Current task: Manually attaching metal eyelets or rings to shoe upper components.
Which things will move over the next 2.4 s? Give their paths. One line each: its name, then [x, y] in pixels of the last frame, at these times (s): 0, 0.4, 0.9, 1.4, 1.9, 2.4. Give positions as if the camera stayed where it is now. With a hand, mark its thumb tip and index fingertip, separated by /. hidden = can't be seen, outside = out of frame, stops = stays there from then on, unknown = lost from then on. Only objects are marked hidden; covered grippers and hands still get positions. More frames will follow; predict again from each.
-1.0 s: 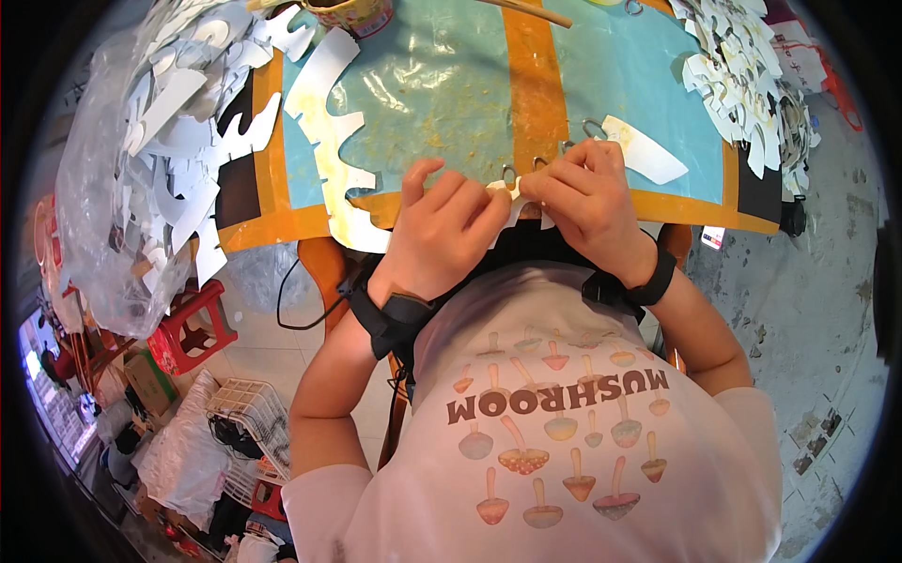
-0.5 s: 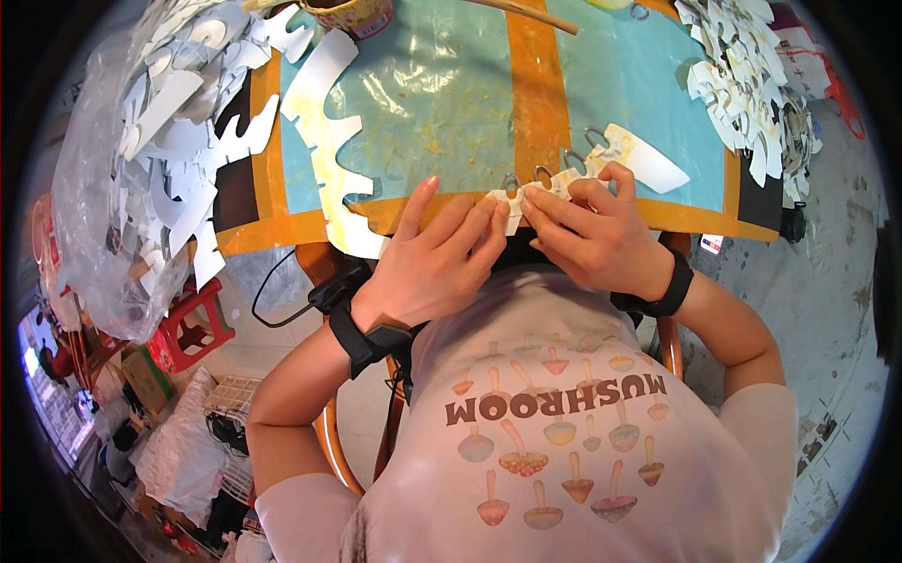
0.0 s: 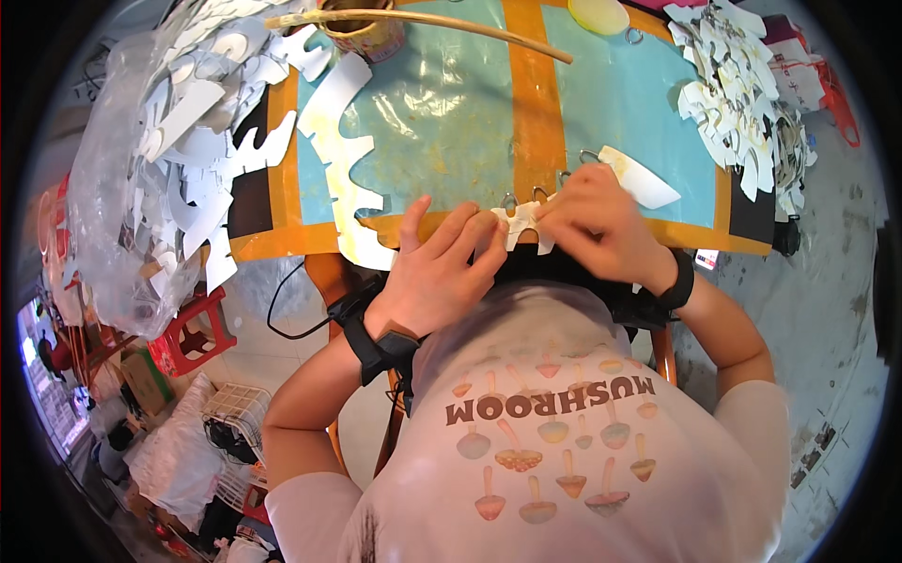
white notched shoe upper piece with metal rings: [543, 218] [544, 214] [542, 222] [542, 222] [551, 207] [616, 195]
left hand: [477, 253]/[496, 233] [477, 253]/[499, 226] [482, 257]/[498, 227] [484, 258]/[498, 227] [490, 260]/[501, 222] [478, 247]/[458, 149]
right hand: [551, 241]/[541, 222] [528, 202]/[533, 191] [521, 196]/[543, 202] [529, 210]/[541, 207] [538, 212]/[540, 204] [595, 219]/[590, 194]

